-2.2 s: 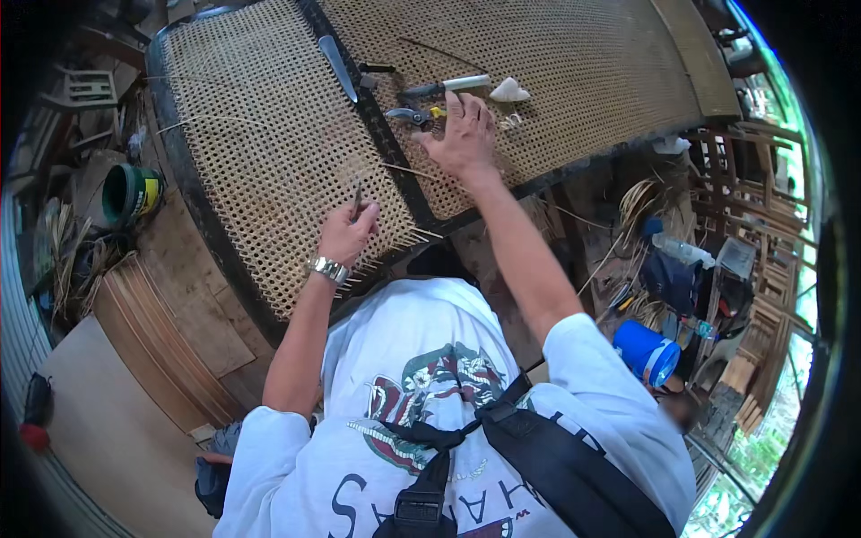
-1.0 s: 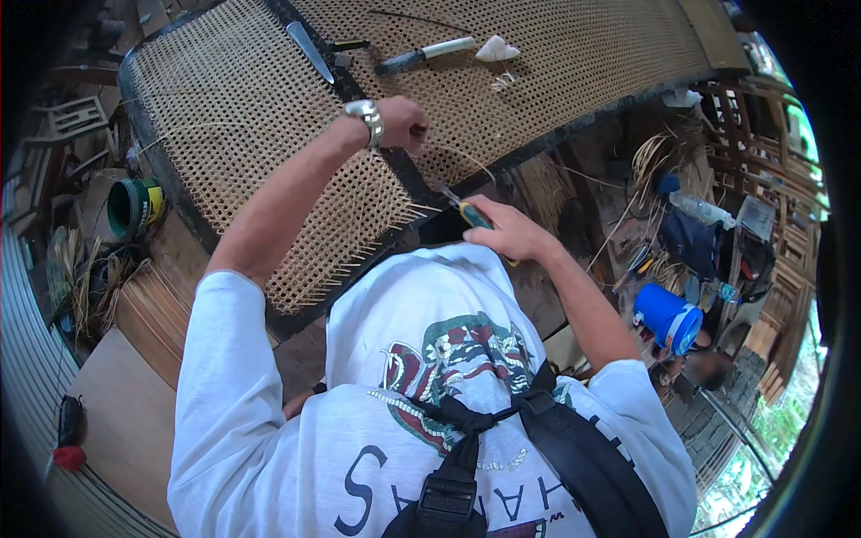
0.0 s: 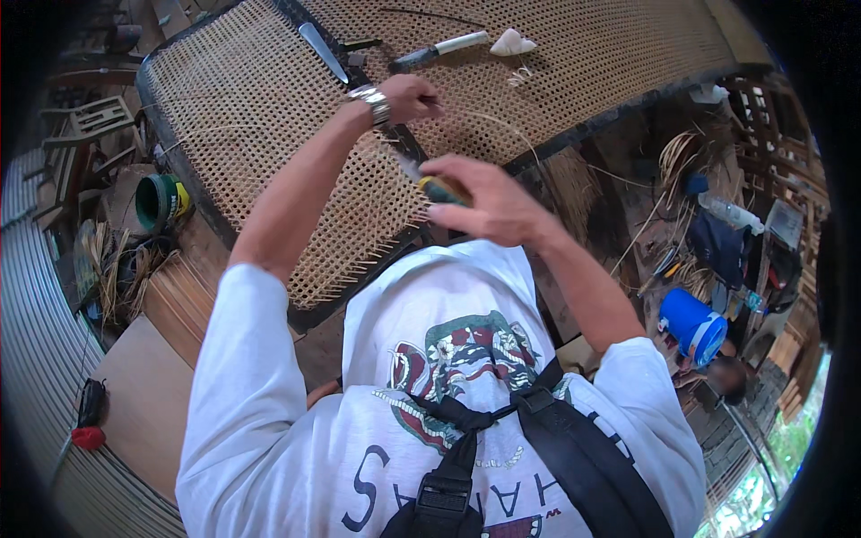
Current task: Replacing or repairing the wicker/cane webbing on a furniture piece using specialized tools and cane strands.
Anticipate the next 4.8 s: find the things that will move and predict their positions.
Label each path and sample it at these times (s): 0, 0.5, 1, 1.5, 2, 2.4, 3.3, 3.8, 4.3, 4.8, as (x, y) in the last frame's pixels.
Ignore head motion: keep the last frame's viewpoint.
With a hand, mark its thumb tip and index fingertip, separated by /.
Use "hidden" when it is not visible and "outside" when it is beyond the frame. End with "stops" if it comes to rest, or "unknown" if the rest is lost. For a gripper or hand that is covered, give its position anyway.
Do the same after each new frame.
yellow-handled pruning shears: (430, 183) (465, 53) stops
small metal weaving tool: (428, 100) (388, 156) (387, 133) (390, 133) (392, 133) (396, 139) (388, 123) (369, 119) (373, 126) (378, 134)
long cane strand: (500, 124) (427, 173) (400, 142) (488, 217) (555, 157) (559, 160) (561, 157) (563, 155) (531, 155) (505, 145)
left hand: (429, 125)/(427, 116) (406, 179)/(399, 186) (377, 144)/(382, 137) (377, 144)/(381, 140) (380, 143)/(385, 137) (383, 145)/(379, 139) (384, 146)/(379, 140) (377, 142)/(372, 138) (387, 145)/(379, 136) (423, 144)/(419, 131)
right hand: (437, 202)/(435, 167) (417, 191)/(418, 145) (425, 148)/(407, 149) (404, 158)/(400, 149) (471, 150)/(459, 149) (499, 153)/(484, 152) (504, 153)/(489, 157) (498, 149)/(485, 154) (478, 142)/(468, 147) (490, 148)/(486, 158)

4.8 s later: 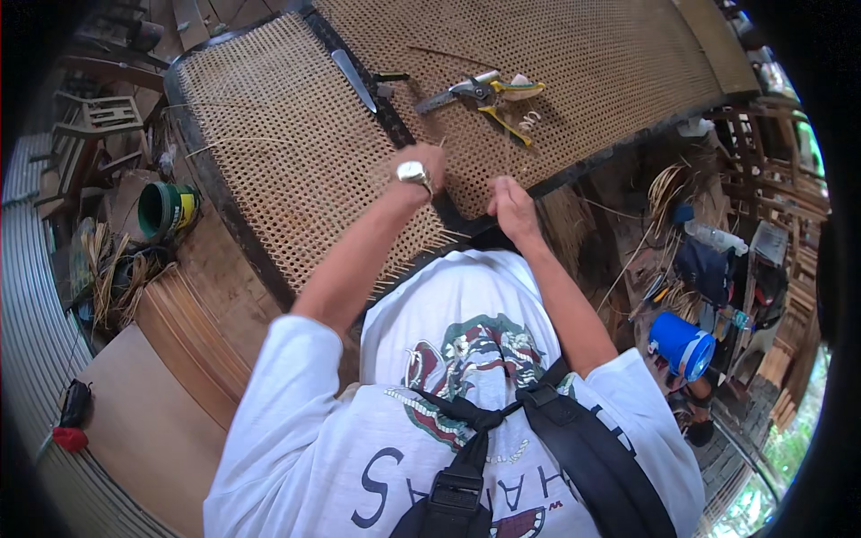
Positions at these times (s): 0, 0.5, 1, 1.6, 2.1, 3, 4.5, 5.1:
small metal weaving tool: (398, 162) (404, 171) (274, 198) (281, 206) (211, 247) (58, 124) (161, 121) (283, 158)
long cane strand: (511, 178) (453, 206) (447, 207) (436, 148) (363, 184) (496, 118) (390, 59) (390, 59)
short cane strand: (218, 141) (218, 141) (218, 141) (218, 141) (218, 141) hidden hidden (309, 145)
left hand: (436, 174)/(432, 162) (430, 183)/(438, 192) (291, 185)/(297, 187) (304, 185)/(302, 188) (235, 228)/(235, 228) (96, 102)/(93, 111) (173, 124)/(157, 141) (275, 157)/(267, 165)
right hand: (498, 180)/(493, 189) (464, 222)/(469, 220) (477, 216)/(482, 220) (553, 92)/(561, 80) (471, 189)/(472, 199) (509, 131)/(511, 143) (259, 111)/(259, 122) (326, 128)/(327, 136)

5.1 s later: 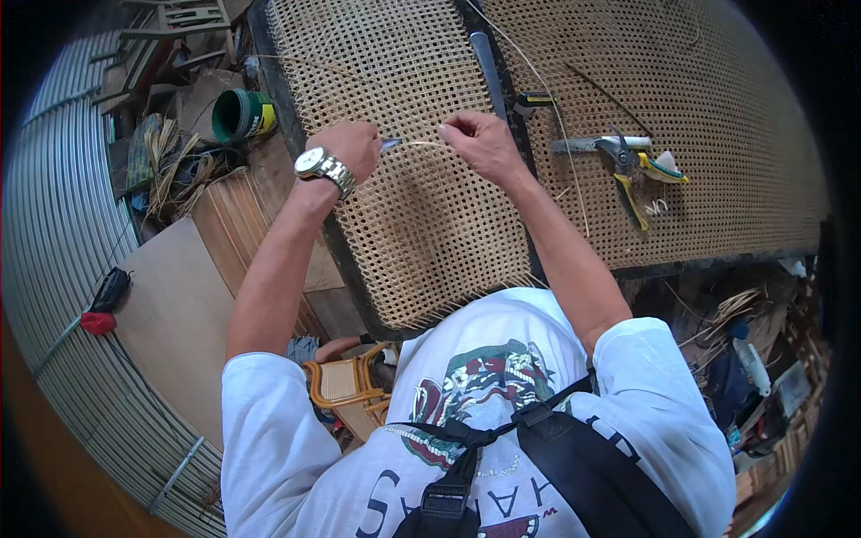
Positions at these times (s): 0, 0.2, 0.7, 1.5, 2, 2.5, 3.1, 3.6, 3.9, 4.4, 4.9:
small metal weaving tool: (387, 144) (388, 145) (390, 147) (319, 87) hidden hidden hidden (370, 111) (353, 105) (377, 135) (367, 131)
short cane strand: (420, 143) (420, 144) hidden hidden (410, 139) hidden hidden (400, 135) (401, 140) hidden hidden
left hand: (377, 143)/(367, 145) (385, 139)/(371, 143) (393, 141)/(376, 143) (312, 87)/(298, 97) (372, 133)/(367, 135) (372, 126)/(353, 136) (364, 127)/(353, 130) (383, 121)/(376, 129) (380, 118)/(363, 110) (361, 136)/(357, 138) (387, 131)/(359, 141)
right hand: (445, 130)/(443, 134) (438, 134)/(436, 135) (412, 143)/(419, 146) (374, 103)/(372, 108) (425, 129)/(429, 132) (380, 115)/(380, 108) (395, 118)/(404, 122) (389, 124)/(396, 124) (388, 126)/(394, 125) (405, 128)/(410, 130) (398, 130)/(401, 128)

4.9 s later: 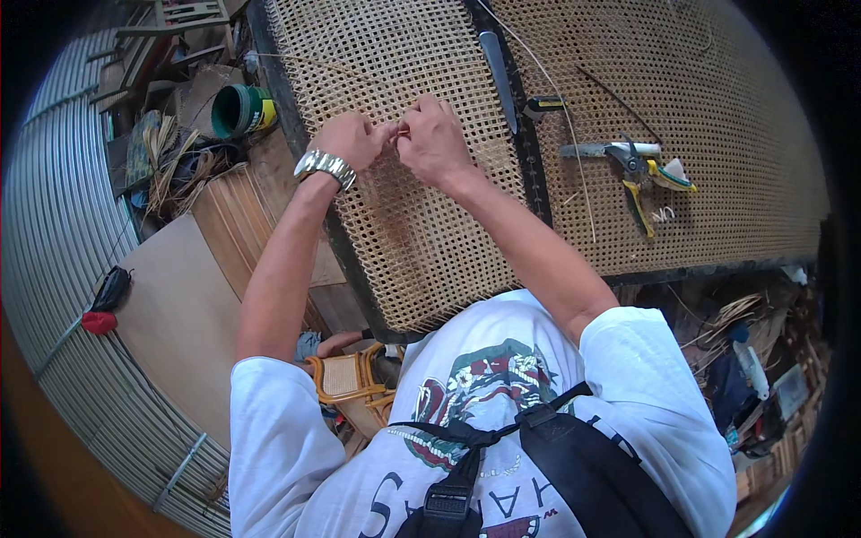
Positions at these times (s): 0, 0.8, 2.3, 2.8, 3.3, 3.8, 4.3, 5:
small metal weaving tool: (374, 133) (357, 126) (364, 110) (379, 112) (325, 89) (339, 121) hidden hidden
short cane strand: hidden (383, 118) (410, 140) (414, 142) (400, 136) (386, 130) (387, 130) (282, 102)
left hand: (395, 133)/(366, 143) (354, 124)/(342, 128) (364, 123)/(347, 109) (371, 124)/(354, 117) (327, 96)/(304, 95) (329, 119)/(322, 126) (353, 119)/(348, 123) (270, 97)/(242, 109)
right hand: (407, 132)/(409, 130) (394, 115)/(395, 120) (407, 147)/(416, 144) (412, 144)/(420, 141) (363, 112)/(366, 110) (400, 116)/(403, 124) (405, 116)/(409, 120) (380, 136)/(386, 125)

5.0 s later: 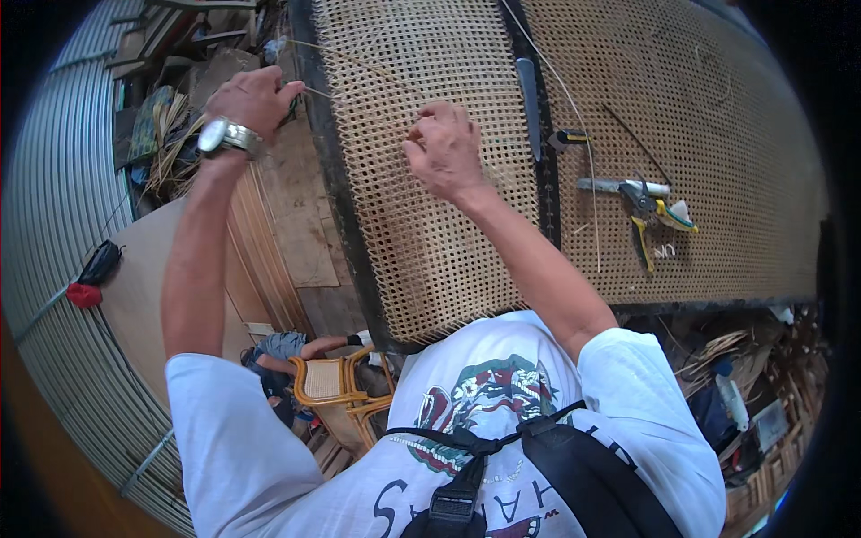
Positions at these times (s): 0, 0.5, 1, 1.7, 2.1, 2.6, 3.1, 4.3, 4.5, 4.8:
small metal weaving tool: hidden (373, 115) hidden hidden (371, 116) hidden hidden (372, 116) (316, 101) (235, 87)
short cane strand: (318, 93) (412, 126) (373, 104) (320, 77) (392, 115) hidden hidden hidden (395, 116) (317, 91)
left hand: (307, 86)/(275, 93) (365, 110)/(352, 116) (382, 119)/(376, 125) (224, 76)/(211, 88) (364, 113)/(356, 116) (374, 119)/(368, 121) (276, 72)/(259, 86) (368, 113)/(351, 116) (358, 107)/(338, 108) (229, 83)/(218, 95)
right hand: (410, 143)/(416, 133) (418, 124)/(421, 130) (422, 122)/(424, 125) (389, 124)/(390, 102) (399, 111)/(403, 121) (412, 116)/(419, 120) (395, 129)/(401, 111) (384, 113)/(394, 120) (390, 121)/(395, 118) (360, 119)/(365, 102)

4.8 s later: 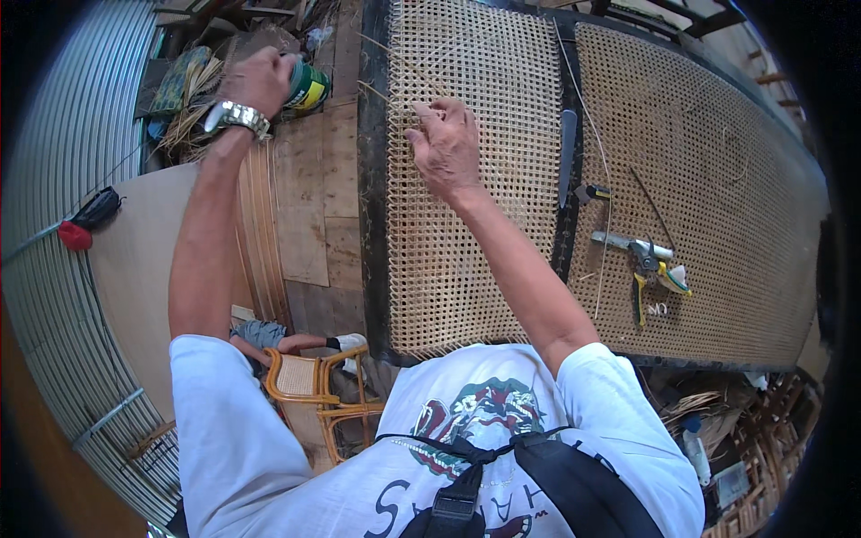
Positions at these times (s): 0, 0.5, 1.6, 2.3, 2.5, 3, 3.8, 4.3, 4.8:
small metal weaving tool: (296, 63) (355, 75) hidden (397, 111) (405, 114) hidden hidden (414, 112) hidden
short cane strand: (374, 91) hidden (430, 123) (416, 113) (420, 114) hidden hidden hidden hidden
left hand: (293, 57)/(277, 66) (350, 74)/(338, 80) (400, 98)/(373, 99) (390, 107)/(381, 109) (389, 109)/(386, 109) (392, 110)/(390, 109) (392, 114)/(393, 115) (395, 109)/(392, 111) (400, 107)/(392, 106)
right hand: (411, 130)/(420, 115) (412, 127)/(415, 122) (428, 129)/(434, 128) (423, 106)/(425, 112) (436, 116)/(440, 121) (434, 116)/(437, 118) (446, 118)/(449, 123) (432, 115)/(438, 123) (431, 113)/(427, 113)

